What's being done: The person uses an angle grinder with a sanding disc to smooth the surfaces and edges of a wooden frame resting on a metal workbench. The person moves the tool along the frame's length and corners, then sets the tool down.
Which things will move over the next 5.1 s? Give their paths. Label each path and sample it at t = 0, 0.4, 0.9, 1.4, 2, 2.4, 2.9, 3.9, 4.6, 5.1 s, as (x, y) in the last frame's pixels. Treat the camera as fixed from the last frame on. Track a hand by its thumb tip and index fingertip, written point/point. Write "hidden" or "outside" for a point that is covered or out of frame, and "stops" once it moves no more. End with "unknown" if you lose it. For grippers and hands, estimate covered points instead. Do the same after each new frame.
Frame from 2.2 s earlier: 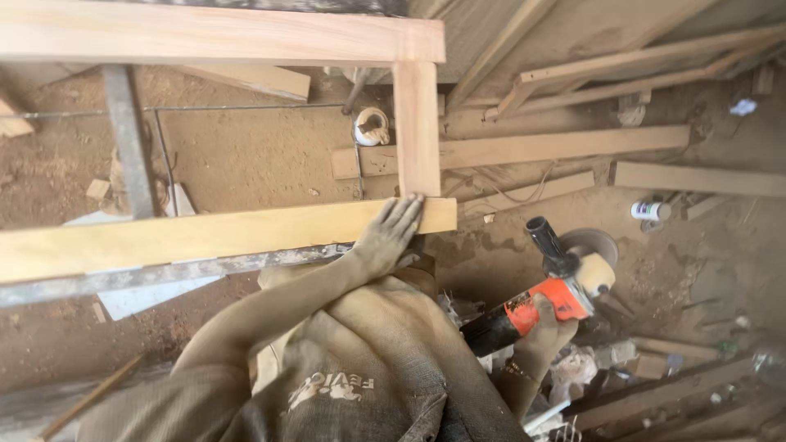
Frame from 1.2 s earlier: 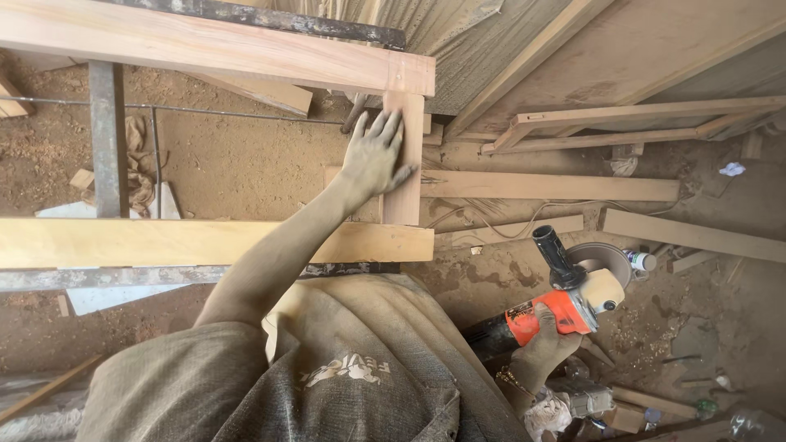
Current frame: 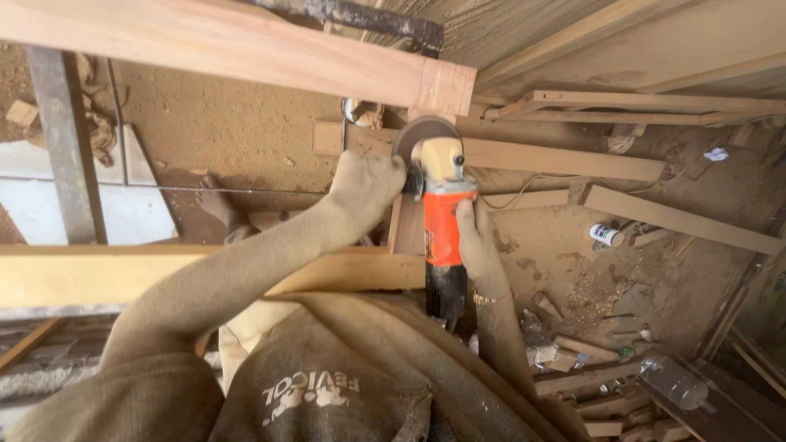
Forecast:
orange angle grinder: (447, 219) (455, 210) (464, 222) (460, 226) (459, 230) (461, 204) (463, 197) (354, 110) (487, 151) (457, 171)
left hand: (377, 205)/(383, 179) (381, 193)/(390, 181) (397, 187)/(405, 174) (390, 194)/(398, 178) (396, 181)/(402, 176) (390, 176)/(398, 163) (390, 171)/(395, 160) (265, 103)/(267, 118) (422, 133)/(424, 125) (394, 143)/(400, 137)
right hand: (466, 197)/(453, 182) (477, 191)/(454, 196) (489, 202)/(465, 196) (484, 208)/(463, 202) (485, 202)/(464, 194) (484, 183)/(463, 175) (487, 178)/(468, 171) (360, 79)/(344, 80) (511, 126)/(488, 125) (479, 148)/(459, 150)

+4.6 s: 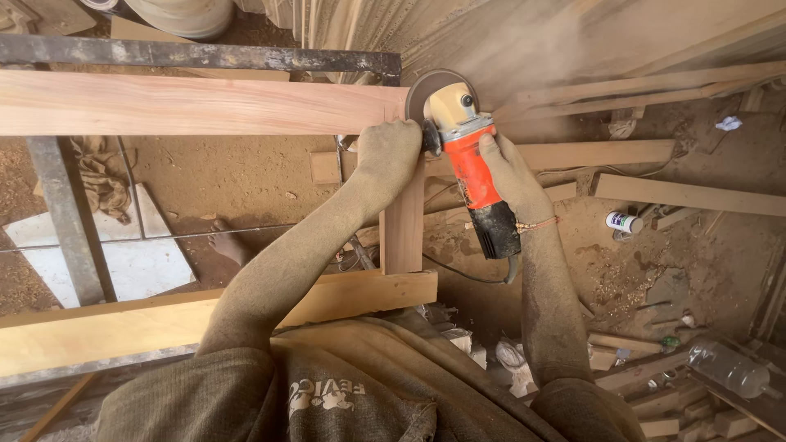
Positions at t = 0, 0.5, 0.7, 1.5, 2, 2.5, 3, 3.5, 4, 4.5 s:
orange angle grinder: (469, 160) (443, 183) (324, 145) (370, 157) (414, 182) (419, 186) (432, 195) (446, 214) (428, 212) (419, 225)
left hand: (404, 151)/(405, 143) (378, 164)/(383, 158) (251, 162)/(252, 147) (296, 163)/(298, 156) (344, 175)/(344, 168) (352, 181)/(353, 169) (366, 184)/(366, 175) (389, 198)/(388, 191) (363, 197)/(365, 186) (353, 210)/(355, 206)
right hand: (487, 134)/(467, 134) (461, 159)/(443, 162) (330, 119)/(325, 118) (367, 136)/(367, 128) (417, 161)/(408, 152) (426, 166)/(415, 157) (440, 176)/(427, 169) (458, 197)/(448, 187) (440, 202)/(427, 194) (426, 210)/(414, 205)

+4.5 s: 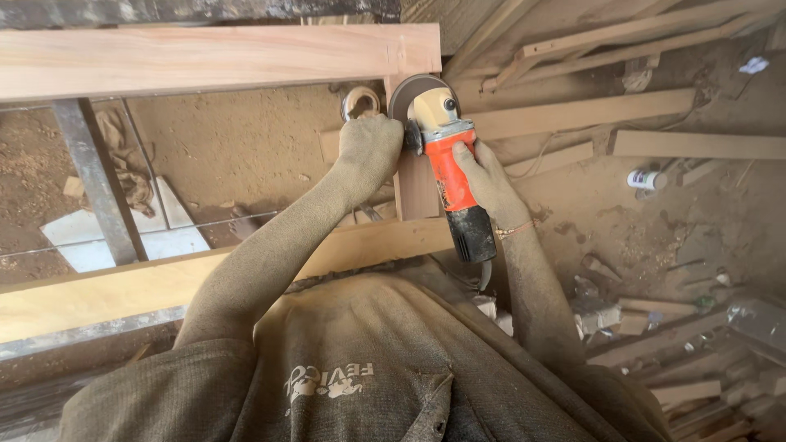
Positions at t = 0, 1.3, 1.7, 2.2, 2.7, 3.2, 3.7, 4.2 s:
orange angle grinder: (451, 162) (468, 284) (453, 216) (462, 126) (465, 282) (496, 353) (528, 365) (543, 372)
left hand: (383, 151)/(386, 147) (411, 265)/(415, 251) (394, 212)/(388, 202) (387, 112)/(389, 106) (403, 267)/(402, 258) (445, 328)/(446, 326) (477, 286)/(488, 242) (474, 86)/(444, 21)
right hand: (458, 144)/(445, 143) (476, 271)/(468, 260) (458, 200)/(447, 191) (473, 103)/(458, 103) (475, 269)/(463, 249) (507, 344)/(495, 329) (513, 364)/(533, 354) (538, 364)/(554, 359)

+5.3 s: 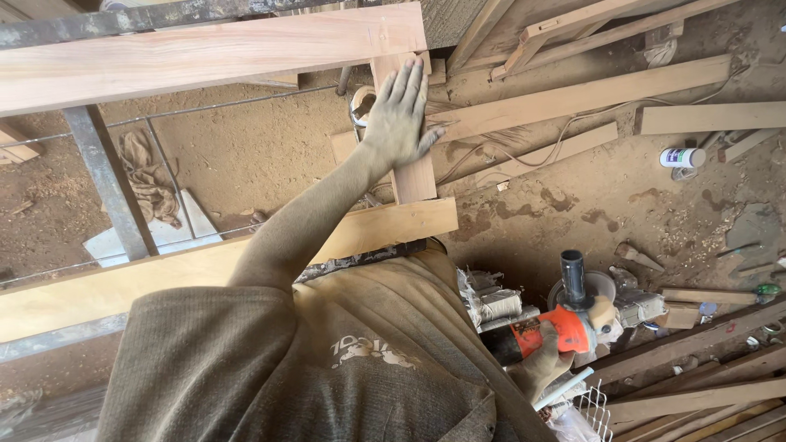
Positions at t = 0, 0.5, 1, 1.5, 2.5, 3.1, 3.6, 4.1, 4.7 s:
orange angle grinder: (553, 333) (551, 323) (539, 325) (495, 315) (411, 314) (462, 292) (439, 284) (441, 246) (445, 192)
left hand: (444, 128)/(421, 73) (423, 258)/(432, 209) (312, 311)/(329, 276) unknown
right hand: (549, 325)/(564, 314) (549, 315)/(567, 309) (527, 322)/(548, 306) (479, 323)/(498, 295) (411, 312)/(417, 285) (469, 279)/(468, 259) (446, 271)/(444, 252) (446, 228)/(440, 218) (452, 172)/(439, 170)

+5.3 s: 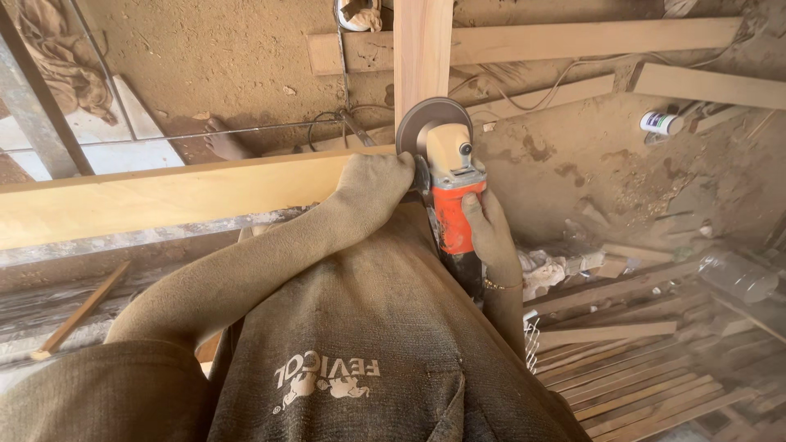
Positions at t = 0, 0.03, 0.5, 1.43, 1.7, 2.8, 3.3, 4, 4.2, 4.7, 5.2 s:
orange angle grinder: (457, 211) (457, 216) (456, 253) outside (476, 1) outside outside outside outside outside outside
left hand: (388, 188)/(392, 172) (390, 192)/(393, 177) (395, 223)/(399, 210) outside outside outside outside outside outside outside outside
right hand: (469, 191)/(457, 172) (469, 197)/(456, 178) (468, 236)/(461, 213) outside outside outside outside outside outside outside outside

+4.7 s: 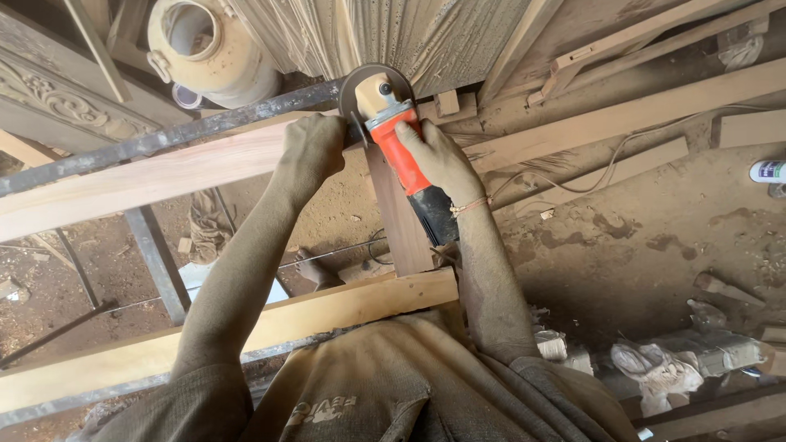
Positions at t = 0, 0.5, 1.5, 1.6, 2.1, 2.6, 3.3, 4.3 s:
orange angle grinder: (400, 146) (412, 146) (438, 206) (437, 205) (374, 155) (278, 182) (509, 168) (483, 315)
left hand: (326, 144)/(333, 141) (342, 145)/(349, 142) (372, 207)/(377, 199) (371, 205)/(376, 194) (316, 147)/(316, 148) (228, 206)/(231, 197) (448, 156)/(447, 154) (422, 294)/(425, 290)
right hand: (399, 125)/(409, 142) (415, 124)/(421, 132) (438, 182)/(439, 177) (439, 179)/(441, 174) (364, 134)/(362, 142) (254, 166)/(288, 165) (511, 148)/(497, 156) (491, 300)/(480, 292)

